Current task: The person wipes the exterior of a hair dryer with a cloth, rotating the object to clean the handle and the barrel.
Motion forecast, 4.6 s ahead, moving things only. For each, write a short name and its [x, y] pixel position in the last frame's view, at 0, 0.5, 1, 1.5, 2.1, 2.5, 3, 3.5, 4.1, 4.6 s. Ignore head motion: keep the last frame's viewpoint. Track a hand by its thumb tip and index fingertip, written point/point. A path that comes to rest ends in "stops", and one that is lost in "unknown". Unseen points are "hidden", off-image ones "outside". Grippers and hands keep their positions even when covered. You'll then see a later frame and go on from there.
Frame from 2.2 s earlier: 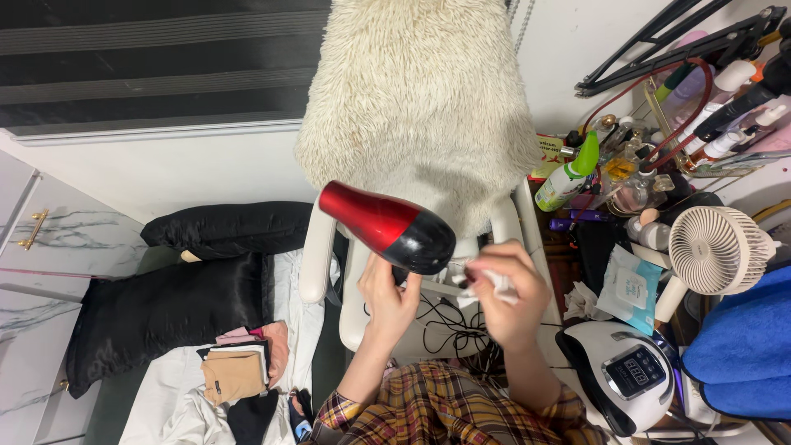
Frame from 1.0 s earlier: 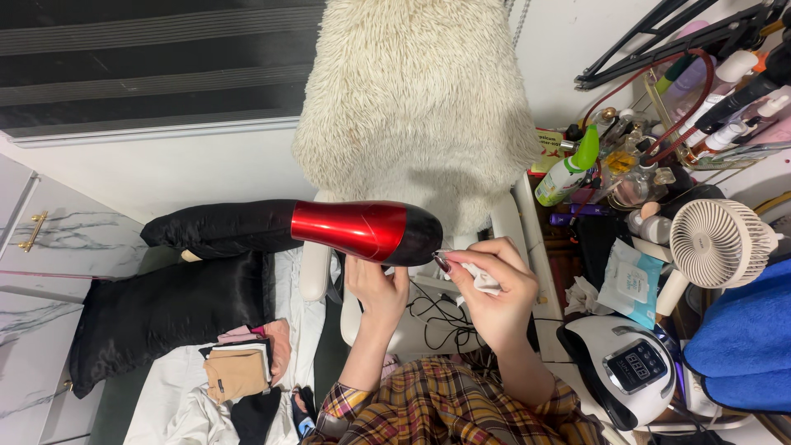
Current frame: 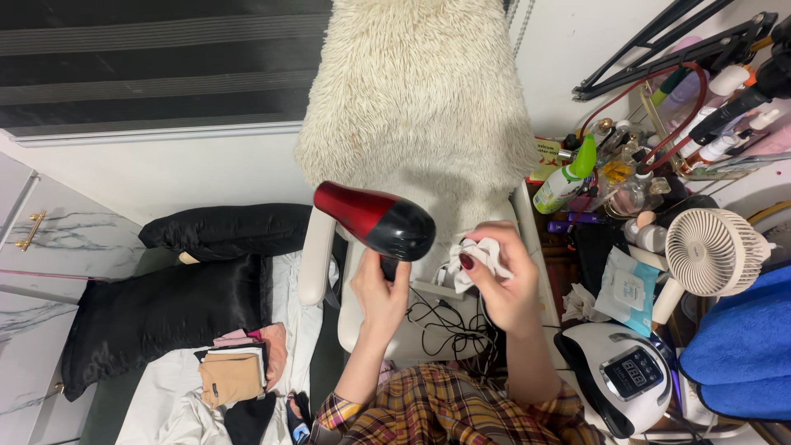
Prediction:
red and black hair dryer: [381, 222] [402, 224] [414, 228] [411, 228] [404, 231] [407, 231] [403, 231] [401, 233] [398, 232] [394, 213]
crumpled white wipe: [477, 261] [469, 279] [468, 275] [488, 262] [469, 281] [491, 275] [478, 266] [472, 266] [475, 265] [450, 235]
left hand: [406, 253]/[391, 241] [421, 266]/[406, 251] [428, 272]/[418, 258] [426, 269]/[416, 249] [425, 268]/[409, 264] [427, 270]/[411, 263] [425, 269]/[411, 259] [423, 269]/[408, 258] [421, 267]/[405, 253] [413, 246]/[400, 241]
right hand: [466, 259]/[469, 238] [453, 266]/[454, 250] [448, 275]/[446, 261] [483, 266]/[501, 251] [445, 266]/[462, 252] [471, 274]/[475, 260] [471, 273]/[489, 261] [461, 263]/[472, 261] [470, 272]/[484, 267] [445, 232]/[446, 225]

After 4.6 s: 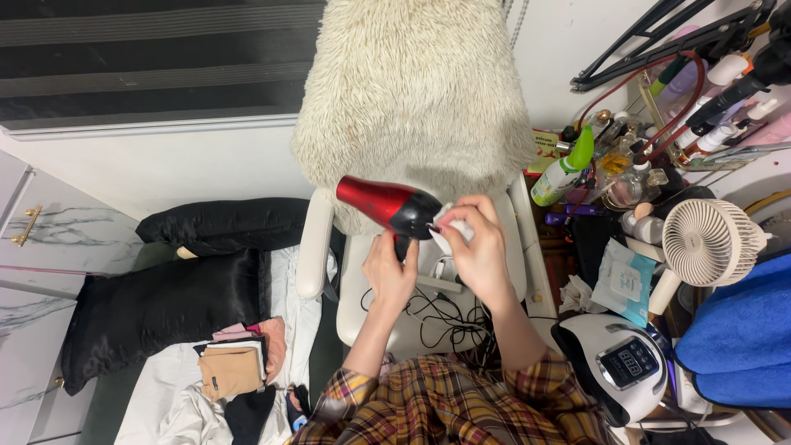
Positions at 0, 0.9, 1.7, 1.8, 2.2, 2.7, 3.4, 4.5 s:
red and black hair dryer: [394, 208] [391, 208] [400, 207] [400, 208] [401, 209] [394, 213] [388, 219] [414, 224]
crumpled white wipe: [451, 229] [453, 236] [454, 233] [456, 231] [458, 238] [460, 246] [432, 240] [484, 226]
left hand: [413, 241]/[400, 236] [411, 240]/[396, 233] [419, 240]/[406, 238] [418, 241]/[405, 236] [420, 243]/[407, 236] [418, 245]/[403, 229] [413, 249]/[399, 238] [432, 265]/[429, 250]
right hand: [445, 226]/[447, 219] [449, 231]/[452, 219] [448, 224]/[452, 216] [448, 221]/[452, 215] [461, 233]/[461, 228] [472, 252]/[474, 235] [442, 259]/[438, 245] [493, 221]/[491, 213]

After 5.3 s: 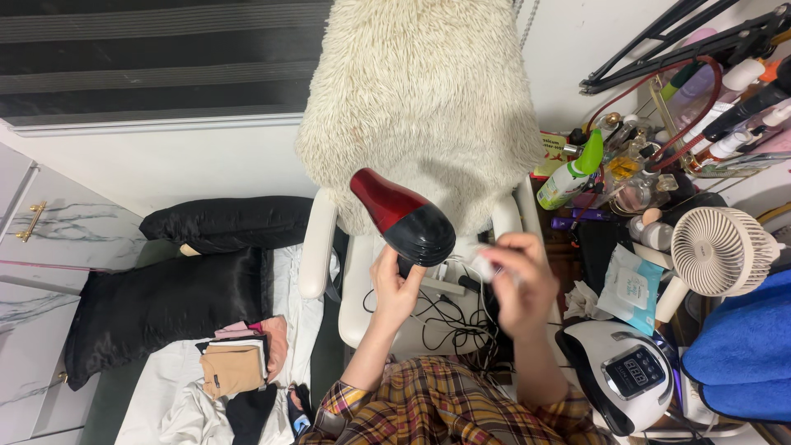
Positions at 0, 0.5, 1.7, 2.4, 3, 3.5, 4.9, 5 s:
crumpled white wipe: [484, 265] [475, 279] [479, 282] [483, 278] [496, 245] [483, 229] [472, 235] [475, 244]
right hand: [499, 270]/[489, 251] [444, 270]/[448, 258] [446, 264]/[462, 257] [458, 279]/[463, 274] [522, 228]/[479, 222] [476, 245]/[473, 201] [474, 238]/[475, 231] [480, 245]/[485, 237]

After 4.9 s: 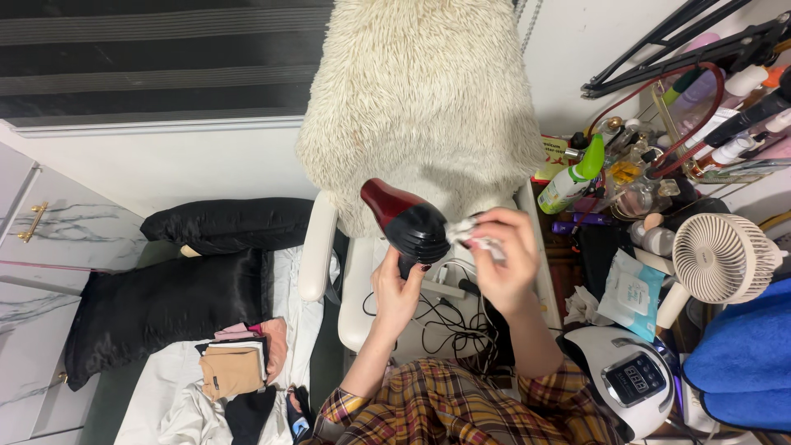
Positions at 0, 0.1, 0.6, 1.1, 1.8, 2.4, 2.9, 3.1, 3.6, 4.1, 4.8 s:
red and black hair dryer: [408, 222] [406, 221] [402, 224] [405, 226] [426, 235] [430, 231] [421, 237] [419, 238] [411, 228] [414, 228] [400, 222]
crumpled white wipe: [473, 236] [476, 245] [437, 251] [440, 256] [473, 262] [502, 272] [454, 280] [465, 277] [519, 239] [469, 251] [464, 257]
left hand: [422, 261]/[409, 235] [423, 258]/[407, 233] [422, 263]/[408, 249] [423, 265]/[409, 246] [437, 275]/[439, 260] [438, 269]/[439, 267] [435, 274]/[434, 266] [436, 278]/[433, 267] [422, 269]/[427, 271] [424, 261]/[430, 254] [423, 260]/[406, 247]
right hand: [475, 238]/[477, 232] [481, 246]/[487, 237] [441, 262]/[439, 252] [461, 275]/[448, 257] [484, 263]/[487, 269] [511, 271]/[514, 262] [455, 277]/[461, 270] [470, 274]/[475, 269] [524, 238]/[530, 225] [468, 249]/[472, 236] [462, 249]/[463, 238]

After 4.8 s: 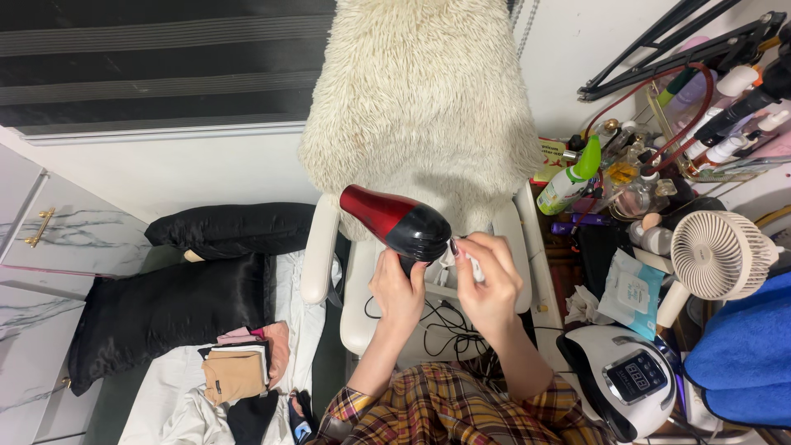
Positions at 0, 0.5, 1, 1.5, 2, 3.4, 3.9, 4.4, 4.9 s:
red and black hair dryer: [399, 224] [399, 219] [415, 224] [409, 227] [427, 219] [481, 197] [493, 215] [487, 220] [483, 227]
crumpled white wipe: [462, 258] [440, 249] [409, 323] [509, 233] [454, 264] [375, 246] [418, 254] [440, 267] [437, 271]
left hand: [422, 261]/[405, 249] [423, 253]/[402, 249] [438, 255]/[416, 242] [418, 264]/[418, 247] [412, 253]/[398, 241] [368, 251]/[353, 225] [419, 255]/[415, 233] [446, 269]/[432, 251] [438, 261]/[435, 262]
right hand: [461, 250]/[461, 239] [443, 254]/[440, 243] [419, 321]/[404, 314] [503, 245]/[510, 247] [477, 242]/[462, 239] [457, 226]/[448, 217] [450, 247]/[447, 238] [449, 259]/[447, 248] [450, 268]/[450, 251]

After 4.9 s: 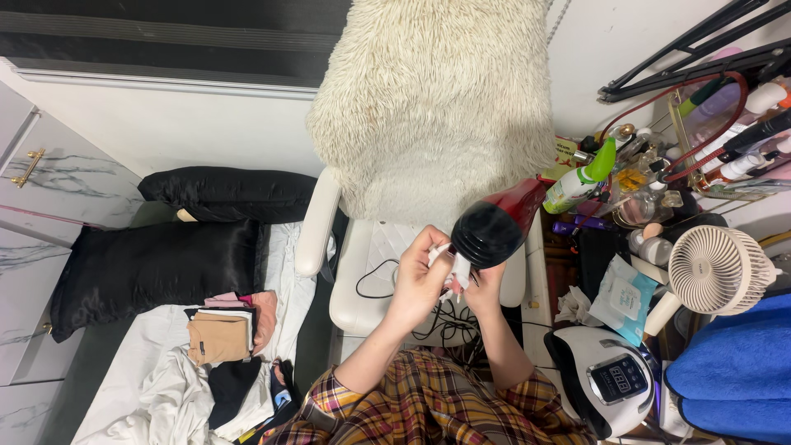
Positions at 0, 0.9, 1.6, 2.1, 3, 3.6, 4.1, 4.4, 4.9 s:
red and black hair dryer: [497, 225] [522, 232] [512, 232] [510, 229] [512, 235] [510, 237] [506, 234] [488, 224] [492, 225]
crumpled white wipe: [450, 265] [418, 239] [461, 290] [455, 277] [411, 251] [472, 304] [435, 262] [422, 242] [472, 251]
left hand: [452, 254]/[449, 254] [419, 231]/[413, 229] [468, 284]/[463, 281] [459, 278]/[451, 273] [413, 246]/[410, 244] [472, 300]/[477, 299] [436, 266]/[439, 260] [424, 252]/[416, 230] [479, 261]/[457, 263]
right hand: [458, 263]/[460, 246] [474, 261]/[473, 252] [471, 252]/[477, 239] [463, 256]/[466, 243] [473, 270]/[475, 259] [493, 261]/[490, 245] [468, 266]/[471, 256] [460, 257]/[458, 255] [456, 263]/[456, 253]

